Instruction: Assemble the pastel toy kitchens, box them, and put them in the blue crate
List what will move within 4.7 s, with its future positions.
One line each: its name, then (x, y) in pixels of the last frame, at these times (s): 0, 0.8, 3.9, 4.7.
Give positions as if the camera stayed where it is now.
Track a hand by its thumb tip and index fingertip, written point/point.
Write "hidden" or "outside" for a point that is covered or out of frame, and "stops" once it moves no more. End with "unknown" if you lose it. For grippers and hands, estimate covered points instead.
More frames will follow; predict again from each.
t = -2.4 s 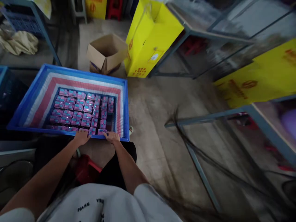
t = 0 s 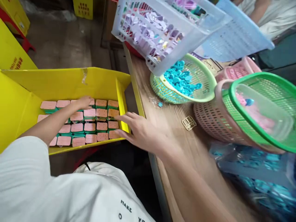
left hand: (92, 107)/(93, 99) (91, 116)/(93, 107) (98, 111)/(99, 106) (107, 117)/(108, 112)
right hand: (115, 127)/(113, 118) (105, 111)/(103, 107) (114, 110)/(113, 106) (109, 107)/(110, 106)

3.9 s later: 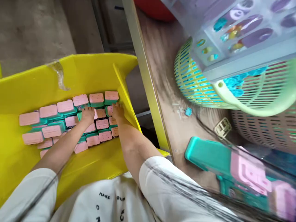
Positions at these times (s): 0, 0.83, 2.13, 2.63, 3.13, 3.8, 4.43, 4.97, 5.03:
pink and teal toy kitchen: (111, 111) (116, 110) hidden outside outside outside stops
pink and teal toy kitchen: hidden (102, 116) hidden hidden outside outside outside stops
pink and teal toy kitchen: (227, 165) (227, 165) (227, 165) (227, 165) (227, 165) (227, 165) (264, 166) (285, 185) (285, 185)
pink and teal toy kitchen: (266, 197) (266, 197) (266, 197) (266, 197) (266, 197) (266, 197) outside outside outside
left hand: (94, 115)/(94, 107) (107, 119)/(106, 112) unknown
right hand: (114, 110)/(111, 103) (106, 108)/(107, 104) unknown

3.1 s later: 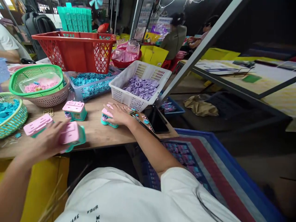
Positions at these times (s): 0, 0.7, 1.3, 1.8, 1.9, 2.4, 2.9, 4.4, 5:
pink and teal toy kitchen: (110, 116) (113, 110) (113, 110) (113, 110) (113, 110) (113, 110) (113, 110) (102, 105) (98, 105)
pink and teal toy kitchen: (73, 136) (95, 125) (101, 122) (101, 122) (101, 122) (101, 122) (101, 122) (101, 122) (104, 118)
pink and teal toy kitchen: (39, 127) (39, 127) (46, 131) (49, 129) (49, 130) (45, 131) (50, 133) (55, 112) (55, 112)
left hand: (70, 140)/(72, 121) (96, 127)/(99, 117) (49, 124)/(50, 120) (55, 132)/(55, 118) (55, 132)/(55, 118) (50, 131)/(30, 121) (53, 121)/(40, 117) (83, 119)/(83, 100) (102, 119)/(101, 107)
right hand: (106, 120)/(104, 105) (98, 120)/(96, 108) (68, 120)/(65, 107) (60, 127)/(55, 123) (60, 126)/(54, 123) (51, 120)/(52, 111) (72, 119)/(73, 102) (103, 107)/(95, 98) (102, 112)/(95, 97)

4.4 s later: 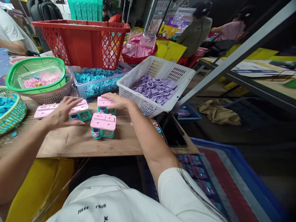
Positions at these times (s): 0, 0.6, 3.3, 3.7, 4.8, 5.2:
pink and teal toy kitchen: (103, 125) (108, 122) (116, 104) stops
left hand: (83, 123)/(84, 100) (104, 124)/(105, 110) (139, 84)/(139, 84) (143, 86)/(139, 87) (139, 87)/(142, 85) (140, 85)/(144, 84)
right hand: (107, 108)/(99, 97) (105, 116)/(99, 97) (144, 84)/(142, 84) (147, 77)/(148, 83) (148, 87)/(147, 88) (145, 82)/(144, 84)

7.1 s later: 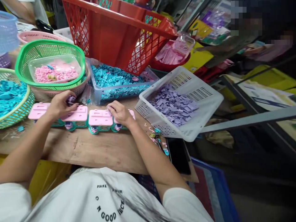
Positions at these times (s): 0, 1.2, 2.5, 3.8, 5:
handful of purple plastic parts: (71, 100) (123, 103) (96, 102) (96, 108) (65, 111)
small purple plastic part: hidden hidden (102, 106) (101, 110) (76, 108)
left hand: (78, 105)/(76, 100) (128, 110)/(125, 107) (107, 103)/(103, 105) (105, 113)/(101, 112) (78, 113)/(79, 109)
right hand: (108, 108)/(106, 110) (132, 108)/(129, 111) (102, 107)/(103, 104) (102, 110)/(100, 111) (78, 107)/(78, 107)

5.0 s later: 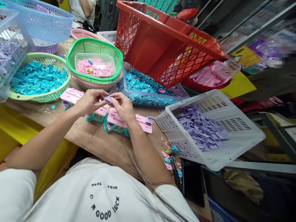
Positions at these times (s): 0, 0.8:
handful of purple plastic parts: (99, 99) (95, 93)
small purple plastic part: (108, 99) (125, 114)
left hand: (111, 103)/(109, 101) (108, 97)/(105, 99)

